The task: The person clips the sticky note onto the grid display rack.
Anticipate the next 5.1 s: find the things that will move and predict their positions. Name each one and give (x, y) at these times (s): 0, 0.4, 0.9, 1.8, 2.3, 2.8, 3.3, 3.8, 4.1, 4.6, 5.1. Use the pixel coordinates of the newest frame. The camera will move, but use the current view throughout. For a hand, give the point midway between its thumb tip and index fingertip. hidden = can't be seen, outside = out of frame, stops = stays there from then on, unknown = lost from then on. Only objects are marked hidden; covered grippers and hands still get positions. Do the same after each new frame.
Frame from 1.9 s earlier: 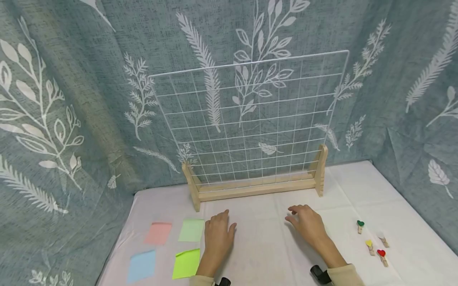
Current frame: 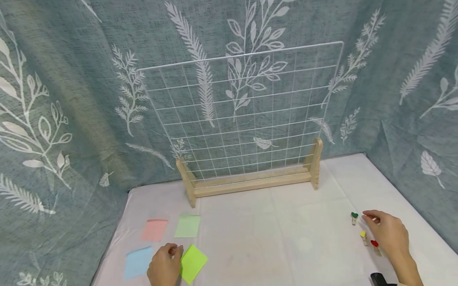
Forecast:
neon green sticky note: (193, 264) (192, 265) (193, 264) (191, 263) (191, 262) (199, 252) (202, 246) (203, 245) (203, 242) (199, 234) (197, 220)
red heart clothespin: (376, 246) (376, 246) (376, 247) (375, 245) (367, 227) (342, 217) (324, 214) (306, 209) (298, 212) (286, 203) (276, 191)
left hand: (172, 246) (168, 257) (172, 263) (169, 262) (171, 251) (178, 240) (180, 234) (184, 231) (183, 229) (181, 220) (179, 208)
right hand: (351, 213) (364, 229) (360, 242) (358, 240) (350, 222) (326, 211) (309, 208) (292, 204) (284, 207) (274, 198) (264, 188)

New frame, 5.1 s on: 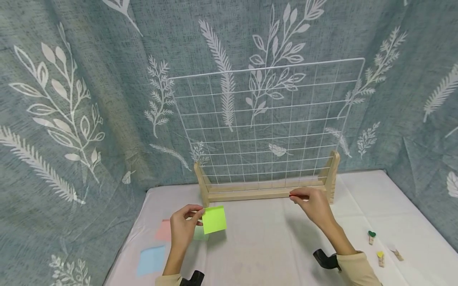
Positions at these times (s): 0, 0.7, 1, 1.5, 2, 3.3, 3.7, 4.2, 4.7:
neon green sticky note: (214, 220) (216, 206) (218, 204) (216, 194) (216, 186) (210, 167) (211, 165) (211, 161) (208, 152)
red heart clothespin: (292, 197) (286, 189) (284, 188) (281, 182) (277, 173) (274, 150) (273, 148) (271, 142) (264, 138)
left hand: (196, 208) (198, 192) (198, 190) (197, 181) (195, 175) (188, 158) (189, 155) (190, 151) (186, 142)
right hand: (279, 194) (273, 186) (271, 184) (268, 177) (264, 169) (261, 144) (261, 141) (258, 137) (251, 132)

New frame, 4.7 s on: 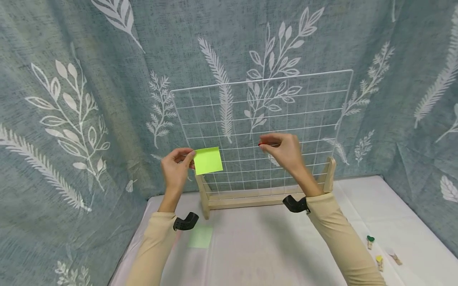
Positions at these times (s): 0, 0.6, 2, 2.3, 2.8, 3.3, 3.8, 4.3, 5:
neon green sticky note: (208, 160) (207, 142) (203, 118) (200, 116) (199, 110) (199, 105) stops
red heart clothespin: (261, 147) (253, 145) (226, 110) (220, 100) (203, 81) (200, 81) (198, 85) stops
left hand: (187, 151) (185, 133) (180, 110) (175, 108) (176, 100) (175, 97) unknown
right hand: (249, 142) (241, 141) (215, 108) (206, 98) (190, 80) (188, 78) (185, 82) (183, 82) (193, 81)

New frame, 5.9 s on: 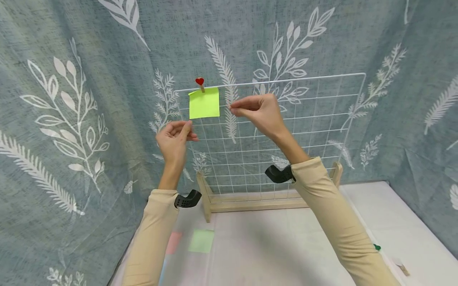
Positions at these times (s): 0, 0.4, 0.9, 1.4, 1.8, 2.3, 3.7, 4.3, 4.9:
left hand: (184, 124) (189, 143) (194, 160) (192, 180) (193, 195) (188, 221) (189, 226) stops
right hand: (223, 110) (226, 139) (235, 161) (253, 174) (262, 188) (274, 199) (343, 219) (377, 249) (367, 259)

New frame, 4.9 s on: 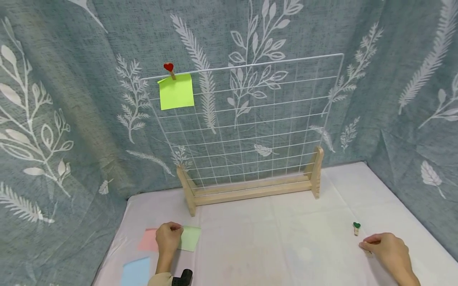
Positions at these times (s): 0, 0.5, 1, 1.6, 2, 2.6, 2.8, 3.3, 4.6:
pale green sticky note: (190, 238) (191, 232) (197, 220) (202, 208) (211, 202) (222, 194) (227, 190) (229, 177) (232, 141)
yellow heart clothespin: hidden hidden (359, 237) (353, 228) (332, 215) (306, 200) (294, 195) (275, 171) (249, 129)
left hand: (174, 224) (172, 224) (175, 217) (180, 204) (187, 196) (199, 186) (205, 182) (206, 170) (207, 129)
right hand: (347, 241) (344, 238) (344, 235) (336, 223) (317, 210) (291, 195) (281, 189) (261, 167) (238, 126)

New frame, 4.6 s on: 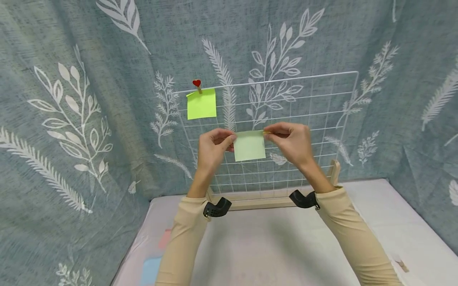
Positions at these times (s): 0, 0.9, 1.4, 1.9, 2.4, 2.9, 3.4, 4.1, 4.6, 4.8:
pale green sticky note: (250, 146) (250, 114) (245, 110) (245, 103) (243, 104) (242, 102) stops
yellow heart clothespin: (266, 134) (266, 114) (266, 102) (253, 89) (240, 77) (239, 76) (238, 77) stops
left hand: (228, 135) (226, 105) (221, 102) (220, 98) (220, 97) (218, 95) (218, 93) (218, 93) (221, 107) (222, 111)

